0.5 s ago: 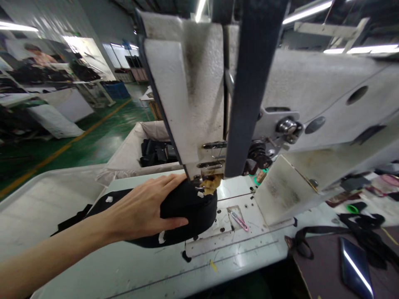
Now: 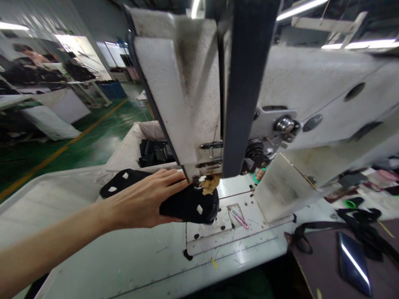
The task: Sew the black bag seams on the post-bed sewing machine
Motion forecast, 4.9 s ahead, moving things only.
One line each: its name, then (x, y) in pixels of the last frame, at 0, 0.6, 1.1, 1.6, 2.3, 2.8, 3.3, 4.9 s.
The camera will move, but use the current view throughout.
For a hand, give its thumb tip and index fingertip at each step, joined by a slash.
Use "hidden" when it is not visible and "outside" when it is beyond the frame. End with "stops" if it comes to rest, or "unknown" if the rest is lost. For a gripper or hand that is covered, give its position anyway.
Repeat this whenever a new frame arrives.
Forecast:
black bag with handle: (171, 199) (216, 206) (217, 214) (217, 225) (218, 211) (223, 177) (225, 196) (233, 195)
left hand: (182, 213)/(193, 187) (180, 186)/(199, 177) (206, 197)/(206, 178) (204, 197)/(200, 182) (193, 173)/(188, 171) unknown

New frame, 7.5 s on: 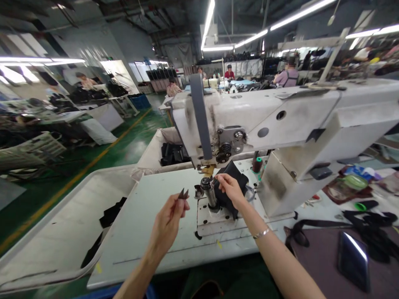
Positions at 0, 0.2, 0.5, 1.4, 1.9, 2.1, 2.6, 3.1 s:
pink thread snips: (181, 199) (191, 182) hidden hidden (195, 178) (196, 177) (192, 180) (187, 186)
left hand: (184, 201)/(187, 197) (193, 182)/(195, 181) (202, 174)/(201, 176) (201, 176)/(198, 179) (208, 185)/(201, 182) (209, 183)/(202, 181) (206, 183)/(204, 180) (202, 186)/(200, 182)
right hand: (220, 177)/(216, 180) (228, 195)/(226, 198) (230, 224)/(229, 228) (230, 231)/(229, 235) (230, 232)/(229, 237) (231, 234)/(230, 239) (228, 225)/(226, 228) (216, 194)/(213, 181)

